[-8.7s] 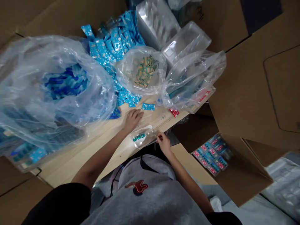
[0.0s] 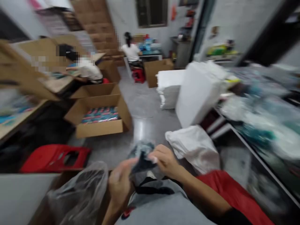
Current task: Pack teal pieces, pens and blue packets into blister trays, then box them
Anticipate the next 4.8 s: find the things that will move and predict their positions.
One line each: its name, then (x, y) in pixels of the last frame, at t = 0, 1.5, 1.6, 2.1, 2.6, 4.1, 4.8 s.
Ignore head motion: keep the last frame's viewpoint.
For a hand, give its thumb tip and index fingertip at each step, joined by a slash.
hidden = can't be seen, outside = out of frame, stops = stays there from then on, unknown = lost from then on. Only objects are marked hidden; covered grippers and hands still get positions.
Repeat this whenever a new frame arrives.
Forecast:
clear plastic bag of teal pieces: (142, 161) (100, 96) (107, 95) (104, 101) (45, 92) outside outside
right hand: (156, 154)/(150, 157) (106, 89)/(106, 92) (113, 88)/(112, 89) (109, 97)/(108, 96) (58, 87)/(60, 90) outside outside

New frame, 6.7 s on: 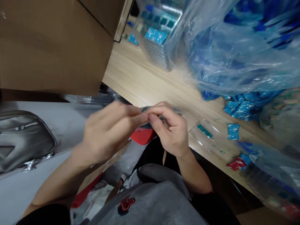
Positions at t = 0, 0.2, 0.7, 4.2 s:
clear plastic bag of teal pieces: (148, 117) (148, 115) (152, 122) (175, 100)
left hand: (143, 121)/(148, 121) (144, 126)/(148, 130) (146, 108)/(141, 114) (102, 73)/(93, 44)
right hand: (149, 113)/(142, 121) (147, 111)/(142, 119) (144, 106)/(141, 114) outside/(252, 50)

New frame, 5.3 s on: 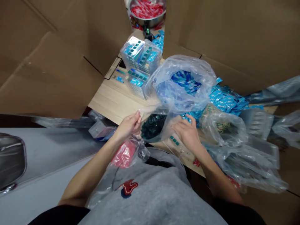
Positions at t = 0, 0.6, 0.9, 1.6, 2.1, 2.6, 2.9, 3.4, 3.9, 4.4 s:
clear plastic bag of teal pieces: (154, 125) (152, 132) (149, 128) (145, 130) (149, 131) (146, 129) (145, 131) (143, 130) (147, 131) (151, 129)
handful of teal pieces: hidden hidden hidden hidden hidden hidden (153, 127) (144, 132) (145, 133) (158, 128)
left hand: (138, 104)/(135, 118) (149, 122)/(141, 136) (137, 121)/(135, 134) (136, 119)/(136, 133) (135, 125)/(130, 137) (137, 124)/(133, 132) (133, 124)/(131, 133) (130, 123)/(128, 133) (131, 122)/(129, 134) (138, 119)/(134, 129)

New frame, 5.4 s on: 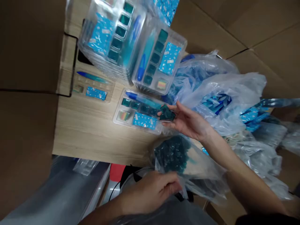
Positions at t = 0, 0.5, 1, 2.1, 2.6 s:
clear plastic bag of teal pieces: (174, 157) (175, 158) (163, 149) stops
handful of teal pieces: (167, 114) outside hidden hidden hidden
left hand: (178, 184)/(176, 197) (180, 171)/(170, 181) (171, 208)/(155, 166) outside (208, 205)/(205, 194)
right hand: (173, 102)/(165, 108) outside/(264, 224) (164, 183)/(157, 169) unknown

